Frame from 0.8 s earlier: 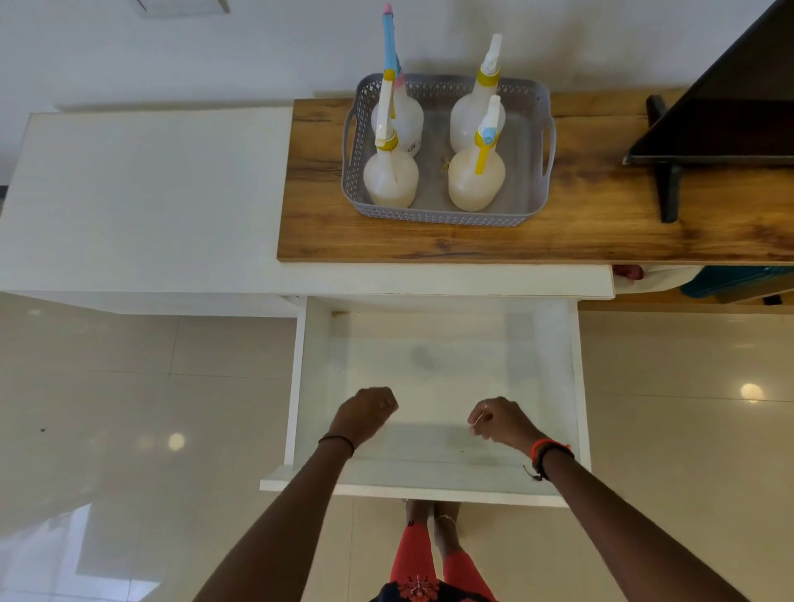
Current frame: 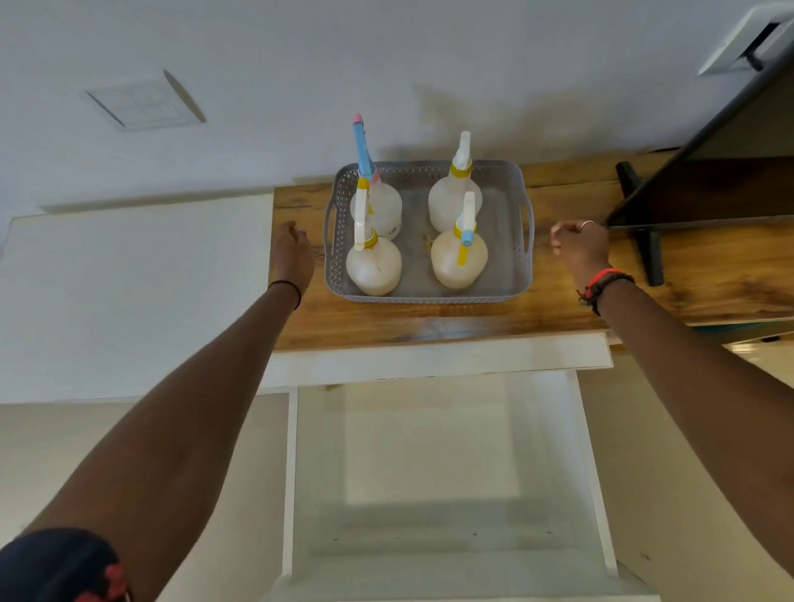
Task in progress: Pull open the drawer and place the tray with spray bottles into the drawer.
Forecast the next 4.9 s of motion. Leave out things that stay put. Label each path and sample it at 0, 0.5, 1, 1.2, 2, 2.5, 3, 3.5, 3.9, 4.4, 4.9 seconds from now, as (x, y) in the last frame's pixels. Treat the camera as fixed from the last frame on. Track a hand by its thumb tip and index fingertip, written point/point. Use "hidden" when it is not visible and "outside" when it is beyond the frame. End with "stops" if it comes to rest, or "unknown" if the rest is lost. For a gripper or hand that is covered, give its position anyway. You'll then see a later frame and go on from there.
grey tray with spray bottles: (428, 233) (429, 234) (428, 235) (429, 241) (443, 322) (453, 414) (450, 499) (442, 526) (444, 505) (438, 473) (432, 459)
left hand: (298, 229)/(295, 221) (327, 226)/(337, 236) (325, 228)/(334, 225) (325, 237)/(333, 233) (328, 314)/(342, 308) (323, 401)/(333, 390) (315, 480)/(327, 468) (320, 503)/(330, 494) (333, 487)/(341, 480) (347, 468)/(350, 458) (349, 463)/(354, 454)
right hand: (557, 231)/(549, 230) (532, 217)/(528, 217) (531, 229)/(538, 211) (531, 235)/(536, 222) (556, 314)/(556, 300) (568, 399)/(565, 383) (564, 460)/(560, 445) (551, 487)/(552, 475) (543, 475)/(545, 463) (529, 460)/(527, 452) (514, 453)/(511, 445)

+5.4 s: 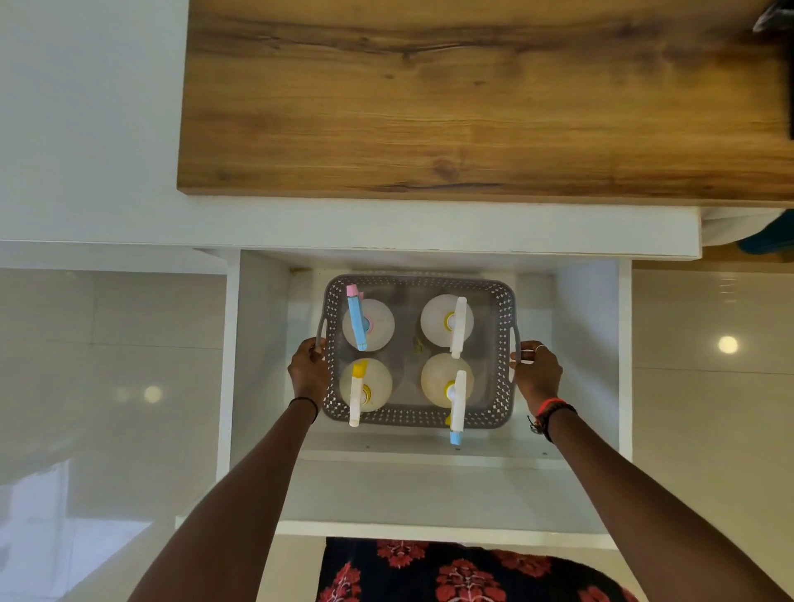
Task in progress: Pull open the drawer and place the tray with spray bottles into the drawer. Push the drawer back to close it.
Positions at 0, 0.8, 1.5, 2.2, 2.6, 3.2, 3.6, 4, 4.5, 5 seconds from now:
white drawer: (426, 397) (426, 397) (430, 395) (431, 371) (433, 345) (432, 334) (433, 309) (437, 282) (442, 261) (445, 257)
left hand: (315, 353)/(323, 343) (304, 408)/(309, 399) (392, 534)/(396, 499) (392, 481)/(394, 448) (370, 427)/(340, 436) (324, 385)/(350, 393) (306, 337)/(355, 351) (295, 298)/(354, 309) (293, 251)/(355, 265) (296, 232)/(351, 257)
right hand: (515, 363)/(514, 353) (543, 423)/(531, 412) (442, 536)/(454, 514) (445, 492)/(448, 463) (484, 420)/(501, 415) (507, 404)/(508, 407) (522, 353)/(515, 358) (583, 312)/(521, 313) (615, 257)/(524, 269) (610, 244)/(524, 264)

